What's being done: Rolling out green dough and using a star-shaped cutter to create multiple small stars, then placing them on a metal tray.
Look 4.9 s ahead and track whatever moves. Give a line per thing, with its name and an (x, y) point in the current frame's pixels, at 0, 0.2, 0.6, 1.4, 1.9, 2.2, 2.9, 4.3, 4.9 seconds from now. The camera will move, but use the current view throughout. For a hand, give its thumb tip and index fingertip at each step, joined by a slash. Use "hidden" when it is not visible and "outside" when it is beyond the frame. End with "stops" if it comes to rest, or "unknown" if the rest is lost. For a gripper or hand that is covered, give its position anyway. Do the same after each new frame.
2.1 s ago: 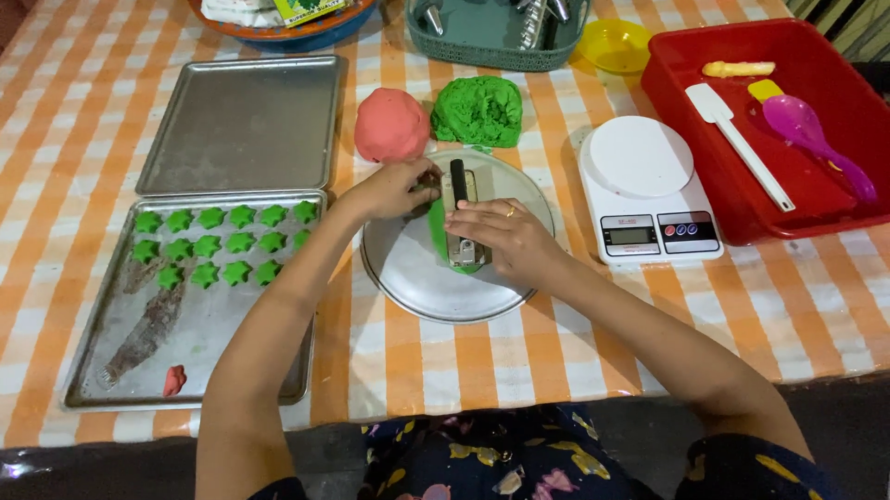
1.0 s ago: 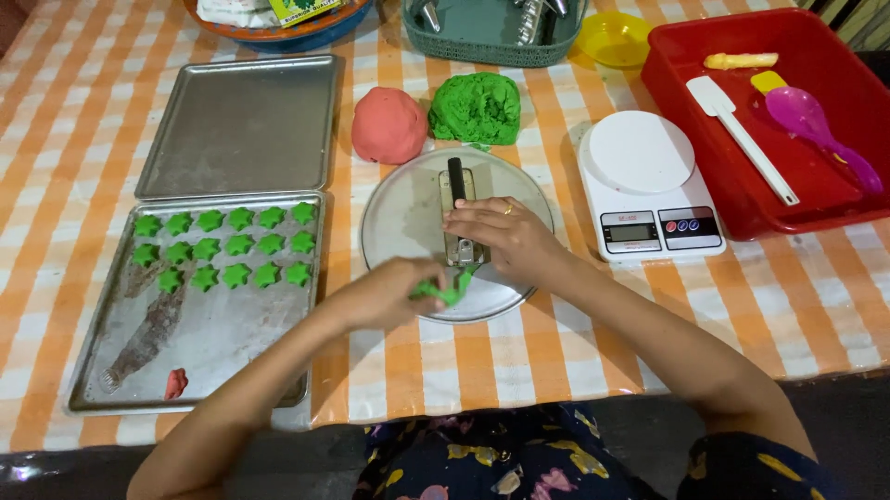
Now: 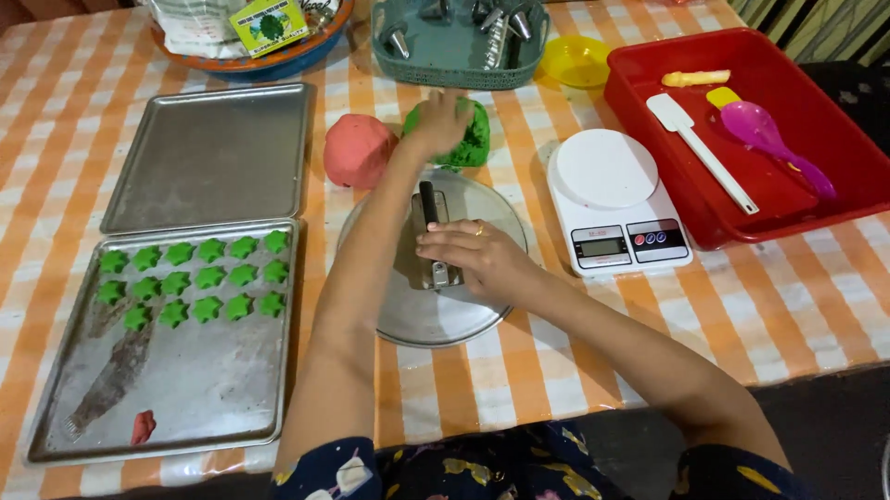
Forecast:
left hand: (471, 103)/(464, 94) (453, 135)/(459, 99) (464, 122)/(475, 117) (443, 178)/(481, 144) (444, 176)/(479, 157) (445, 175)/(479, 160) (443, 175)/(478, 151) (444, 182)/(479, 158) (444, 182)/(480, 163)
right hand: (465, 249)/(420, 255) (462, 252)/(420, 254) (464, 250)/(418, 253) (447, 261)/(452, 234) (453, 259)/(460, 247) (454, 256)/(459, 250) (457, 237)/(455, 224) (460, 217)/(461, 210) (472, 205)/(469, 204)

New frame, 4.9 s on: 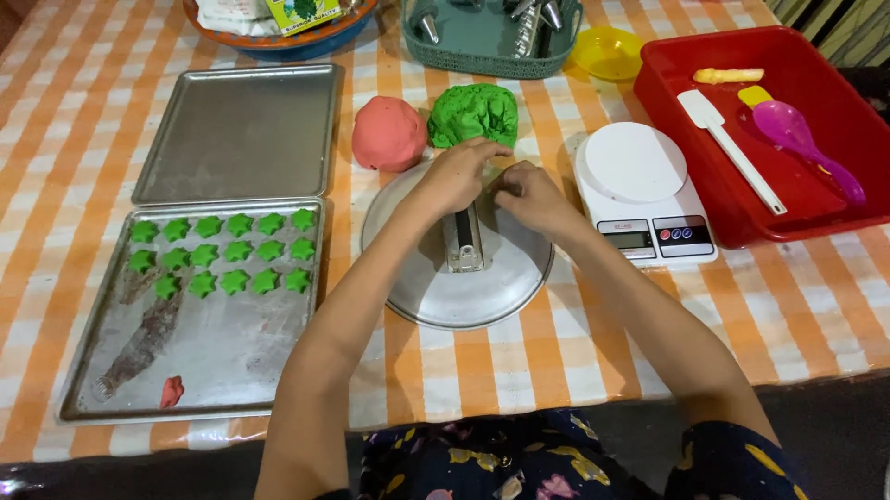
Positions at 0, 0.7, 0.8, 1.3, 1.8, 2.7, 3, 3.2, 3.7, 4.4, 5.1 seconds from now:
right hand: (497, 195)/(494, 193) (486, 209)/(488, 204) (493, 203)/(495, 199) (482, 210)/(479, 200) (484, 220)/(484, 207) (480, 232)/(481, 222) (482, 227)/(482, 222) (487, 234)/(485, 221) (479, 235)/(484, 226) (499, 200)/(496, 202) (480, 262)/(476, 203)

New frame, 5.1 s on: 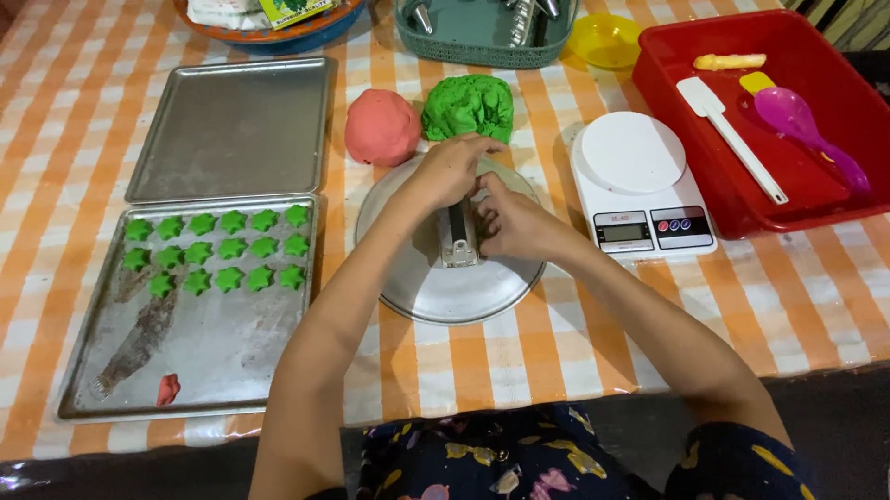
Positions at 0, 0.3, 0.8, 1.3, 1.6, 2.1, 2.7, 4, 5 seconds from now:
metal star cutter with black handle: (458, 225) (457, 224) (458, 222) (456, 226) (456, 227) (458, 223) (455, 226) (456, 183) (470, 190)
left hand: (472, 159)/(503, 149) (472, 155)/(503, 146) (474, 156)/(505, 146) (474, 158)/(493, 126) (473, 155)/(493, 143) (460, 161)/(455, 118) (475, 294)/(423, 225) (472, 298)/(424, 225) (439, 227)/(436, 219)
right hand: (478, 256)/(473, 197) (499, 208)/(491, 189) (480, 215)/(481, 210) (536, 96)/(523, 84) (505, 124)/(493, 116) (512, 125)/(490, 111) (464, 212)/(416, 202) (454, 172)/(419, 154) (480, 192)/(465, 166)

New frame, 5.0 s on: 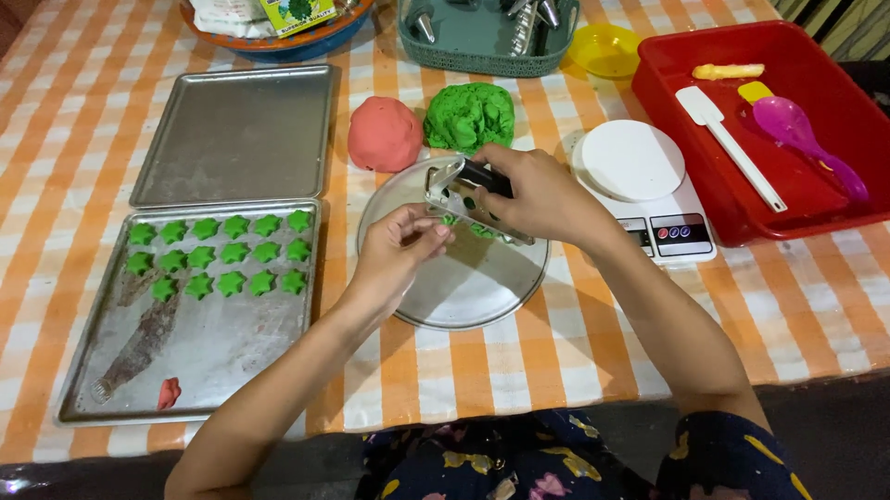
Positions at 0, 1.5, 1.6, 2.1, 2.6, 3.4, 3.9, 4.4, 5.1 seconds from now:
left hand: (444, 231)/(441, 223) (469, 228)/(480, 200) (469, 230)/(485, 191) (446, 205)/(466, 191) (403, 196)/(456, 202) (448, 197)/(464, 197) (468, 214)/(454, 198) (470, 211)/(449, 195) (458, 209)/(454, 195)
right hand: (485, 196)/(471, 170) (488, 166)/(485, 167) (486, 171)/(483, 173) (481, 178)/(481, 179) (468, 191)/(469, 191) (474, 169)/(478, 183) (474, 177)/(478, 176) (463, 188)/(466, 182) (480, 171)/(475, 175)

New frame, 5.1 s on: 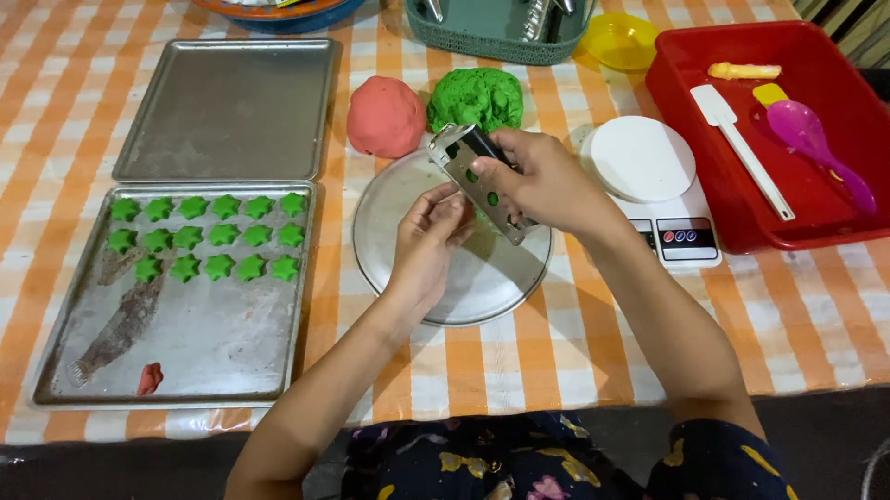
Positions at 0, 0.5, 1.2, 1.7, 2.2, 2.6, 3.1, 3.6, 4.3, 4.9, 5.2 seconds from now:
metal star cutter with black handle: (481, 181) (488, 179) (487, 181) (494, 173) (486, 180) (487, 172) (479, 175) (486, 170) (515, 147) (531, 147) (519, 161)
left hand: (460, 201)/(457, 186) (474, 208)/(458, 188) (469, 211)/(447, 179) (469, 220)/(474, 201) (482, 219)/(481, 213) (475, 219)/(480, 220) (483, 228)/(483, 220) (474, 220)/(480, 220) (445, 193)/(443, 190) (483, 61)/(491, 53) (447, 75)/(472, 75)
right hand: (487, 164)/(482, 168) (489, 163)/(489, 175) (488, 166)/(486, 176) (494, 152)/(497, 169) (487, 163)/(486, 173) (497, 155)/(489, 158) (482, 161)/(478, 163) (493, 151)/(487, 153) (521, 122)/(513, 136) (529, 115)/(543, 138) (514, 144)/(522, 156)

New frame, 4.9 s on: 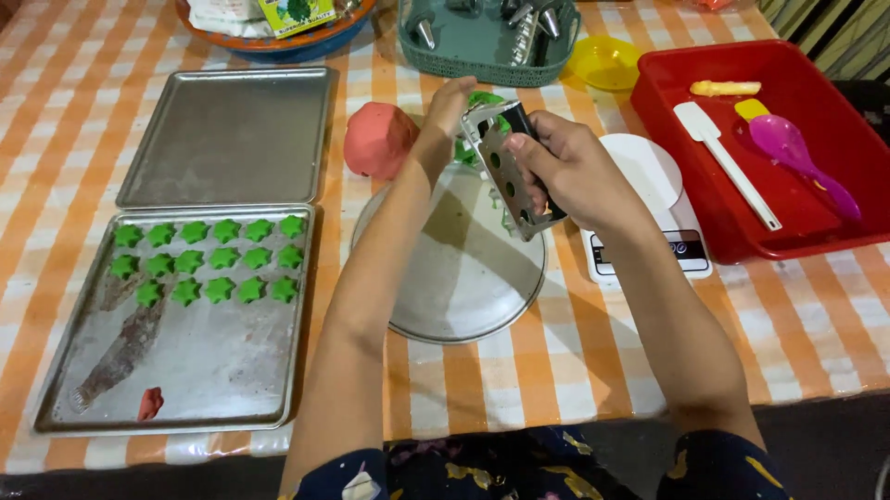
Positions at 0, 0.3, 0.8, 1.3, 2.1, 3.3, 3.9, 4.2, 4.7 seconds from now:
metal star cutter with black handle: (512, 167) (501, 180) (472, 228) (472, 244) (472, 236) (471, 239) (467, 224) (464, 212) (480, 192)
left hand: (468, 85)/(476, 77) (432, 100)/(457, 99) (436, 231)/(444, 207) (425, 238)/(437, 216) (429, 238)/(437, 215) (435, 240)/(445, 216) (422, 224)/(429, 203) (421, 210)/(429, 191) (450, 177)/(458, 159)
right hand: (509, 136)/(523, 158) (495, 164)/(504, 175) (479, 253)/(471, 223) (483, 244)/(481, 258) (452, 224)/(468, 232) (453, 258)/(475, 251) (467, 242)/(471, 233) (467, 225)/(476, 222) (481, 209)/(507, 221)

